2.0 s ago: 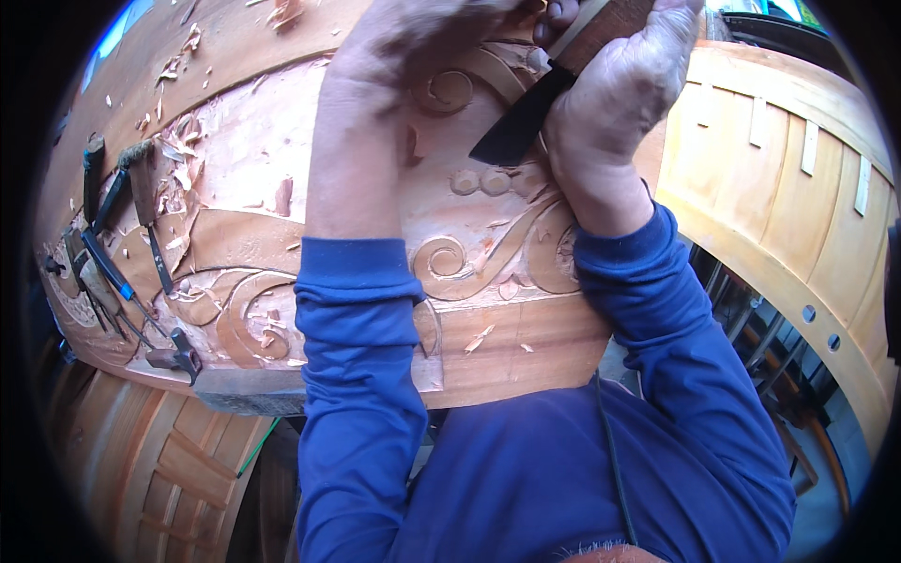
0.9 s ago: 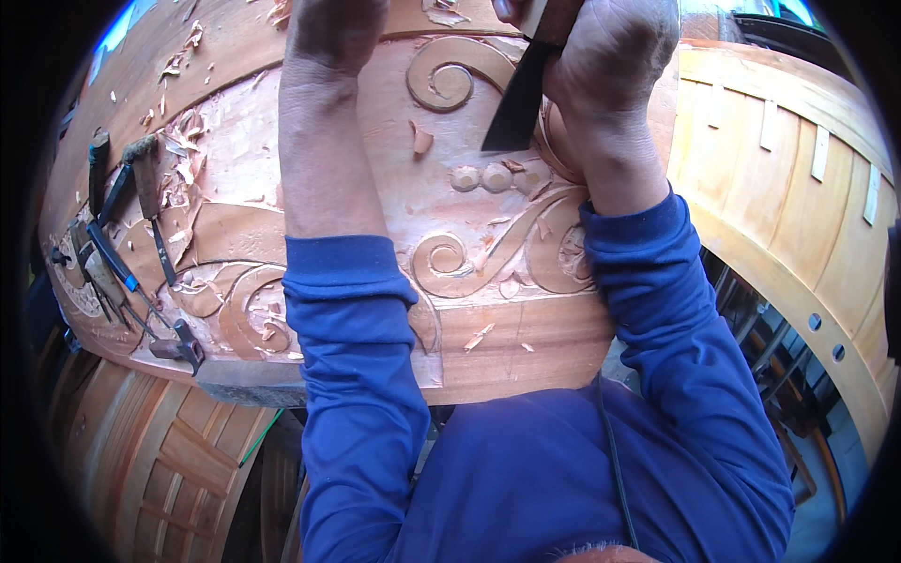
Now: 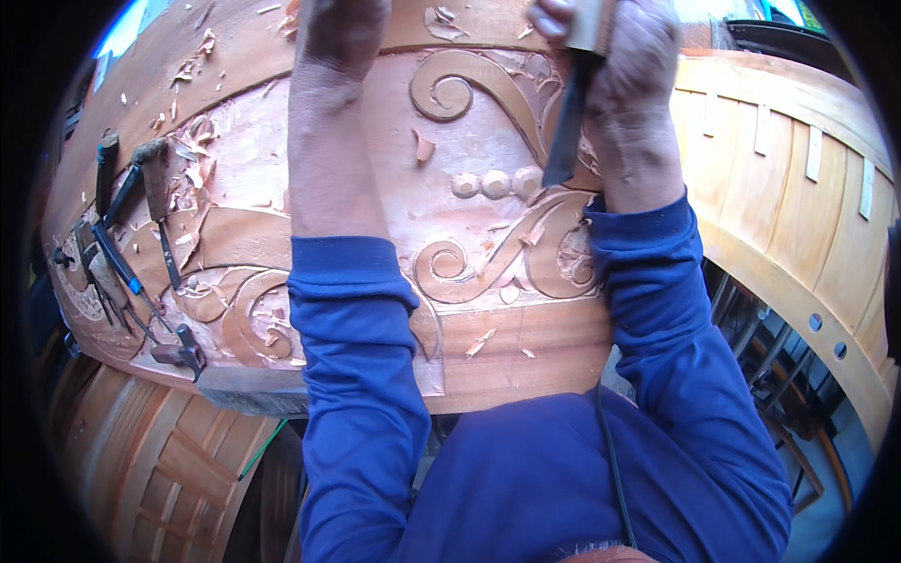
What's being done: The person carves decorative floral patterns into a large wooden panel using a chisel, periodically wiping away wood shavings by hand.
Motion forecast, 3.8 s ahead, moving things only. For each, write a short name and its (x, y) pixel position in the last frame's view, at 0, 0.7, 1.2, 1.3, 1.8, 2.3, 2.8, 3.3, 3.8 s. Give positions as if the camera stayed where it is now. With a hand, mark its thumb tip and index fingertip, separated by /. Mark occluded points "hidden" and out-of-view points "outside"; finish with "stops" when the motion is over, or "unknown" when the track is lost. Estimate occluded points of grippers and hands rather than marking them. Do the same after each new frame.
wide flat chisel with wooden handle: (584, 59) (660, 222) (575, 235) (574, 227) (569, 196) (579, 207) (580, 206) (310, 112) (297, 144)
right hand: outside (698, 277)/(713, 239) (588, 286)/(576, 232) (586, 270)/(576, 212) (588, 258)/(578, 194) (618, 250)/(595, 205) (749, 225)/(703, 163) (618, 333)/(602, 334) (618, 313)/(596, 307)

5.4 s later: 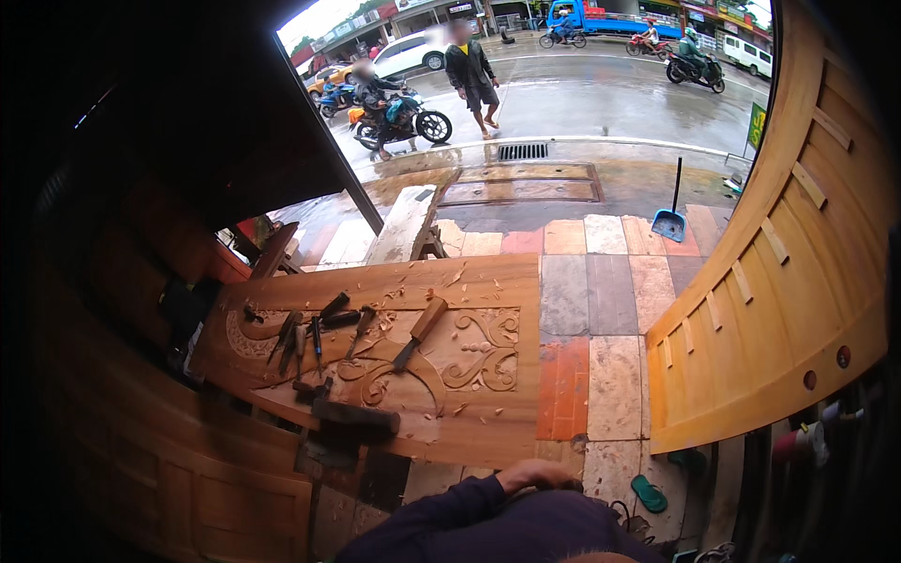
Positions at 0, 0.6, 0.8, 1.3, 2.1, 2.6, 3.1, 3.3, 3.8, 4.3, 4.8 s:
left hand: (564, 498)/(570, 495) (562, 501)/(564, 495) (549, 500)/(551, 496) (515, 524)/(514, 525) (617, 417)/(619, 412) (607, 360)/(605, 355) (609, 300)/(604, 306) (588, 288)/(582, 289) (536, 235)/(534, 233) (526, 251)/(524, 257) (505, 253)/(502, 262)
right hand: (641, 475)/(624, 487) (652, 483)/(632, 493) (660, 486)/(638, 496) (678, 486)/(650, 498) (684, 438)/(667, 448) (688, 389)/(686, 386) (671, 303)/(664, 311) (657, 288)/(650, 301) (629, 226)/(625, 238) (587, 186)/(585, 197) (578, 191)/(582, 198)

